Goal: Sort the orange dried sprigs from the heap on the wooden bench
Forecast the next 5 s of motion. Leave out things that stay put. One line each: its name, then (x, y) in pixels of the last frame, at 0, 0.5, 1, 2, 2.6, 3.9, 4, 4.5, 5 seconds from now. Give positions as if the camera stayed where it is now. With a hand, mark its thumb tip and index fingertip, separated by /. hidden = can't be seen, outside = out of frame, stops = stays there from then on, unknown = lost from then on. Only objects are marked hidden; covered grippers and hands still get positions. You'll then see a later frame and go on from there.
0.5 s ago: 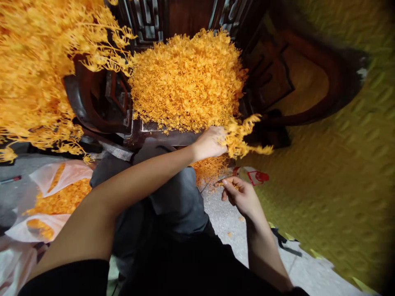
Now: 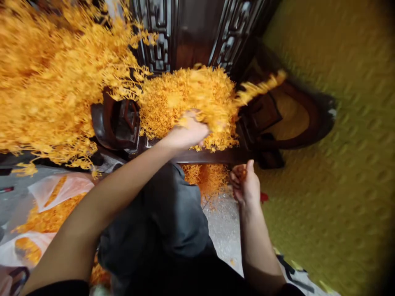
orange dried sprig bunch: (213, 111) (192, 118) (171, 125) (154, 113) (155, 109) (158, 104) (158, 104) (168, 113) (172, 112)
right hand: (250, 160)/(239, 172) (247, 56)/(222, 74) (248, 52)/(234, 72) (183, 92)/(179, 101) (179, 85)/(185, 92) (188, 97)/(192, 102) (195, 90)/(198, 95) (188, 107)/(187, 104) (186, 104)/(183, 107)

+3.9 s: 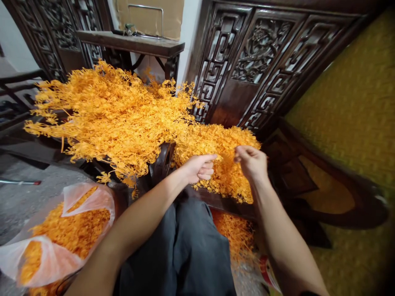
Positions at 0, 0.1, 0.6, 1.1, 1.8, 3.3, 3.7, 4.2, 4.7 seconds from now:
orange dried sprig bunch: (211, 151) (212, 151) (216, 159) (216, 158) (215, 166) (218, 163) (219, 170) (239, 192) (228, 178)
left hand: (217, 156)/(206, 163) (218, 156)/(205, 164) (223, 162)/(210, 169) (226, 170)/(216, 171) (222, 183)/(215, 182) (230, 173)/(217, 177) (235, 182)/(224, 182) (249, 208)/(232, 206) unknown
right hand: (234, 151)/(234, 154) (241, 148)/(240, 150) (235, 160)/(231, 156) (229, 155)/(224, 156) (221, 168)/(224, 160) (260, 132)/(249, 134) (219, 162)/(215, 142) unknown

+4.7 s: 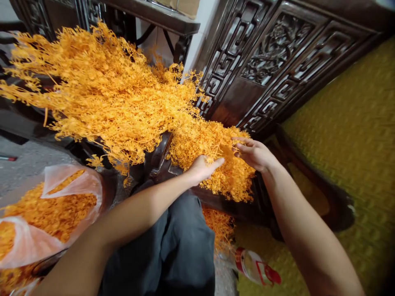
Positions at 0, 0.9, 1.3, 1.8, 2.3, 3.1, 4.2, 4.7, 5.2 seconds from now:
orange dried sprig bunch: (227, 174) (213, 152) (211, 150) (220, 165) (221, 166) (223, 169) (218, 181) (212, 171) (211, 173)
right hand: (236, 146)/(234, 141) (234, 143)/(237, 137) (243, 161)/(246, 167) (250, 163)/(248, 163) (243, 159)/(238, 164) (250, 154)/(243, 163) (214, 195)/(213, 187) (226, 190)/(224, 170) (222, 184)/(216, 179)

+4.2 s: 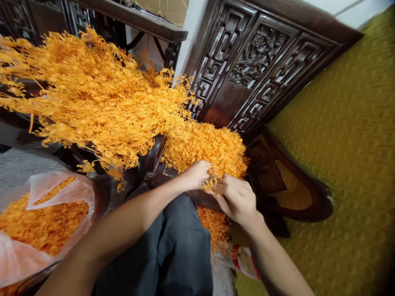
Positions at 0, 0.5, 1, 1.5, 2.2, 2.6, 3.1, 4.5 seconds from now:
orange dried sprig bunch: (210, 181) (205, 172) (204, 173) (209, 162) (226, 191) (241, 218) (245, 221) hidden
right hand: (207, 194)/(205, 187) (218, 189)/(215, 169) (214, 183)/(208, 178) (262, 152)/(263, 141) (247, 193)/(236, 177) (257, 239)/(235, 211) (250, 227)/(241, 225) (242, 228)/(245, 225)

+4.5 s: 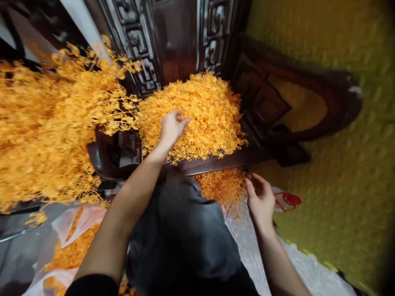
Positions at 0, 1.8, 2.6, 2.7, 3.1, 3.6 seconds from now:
left hand: (188, 119)/(184, 113) (71, 213)/(43, 213) (26, 201)/(45, 205) (34, 202)/(42, 206) outside/(5, 235) outside

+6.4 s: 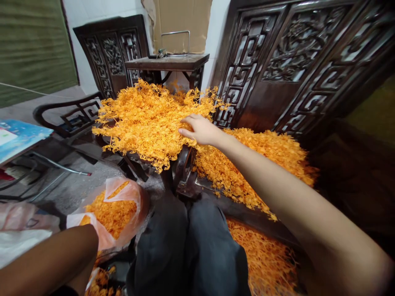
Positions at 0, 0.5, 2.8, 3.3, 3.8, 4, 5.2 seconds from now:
orange dried sprig bunch: hidden hidden (254, 24) (268, 92) (245, 196) (244, 193) hidden
right hand: (179, 130)/(180, 123) (179, 113)/(176, 110) outside outside (266, 196)/(252, 176) (253, 194)/(254, 179) unknown

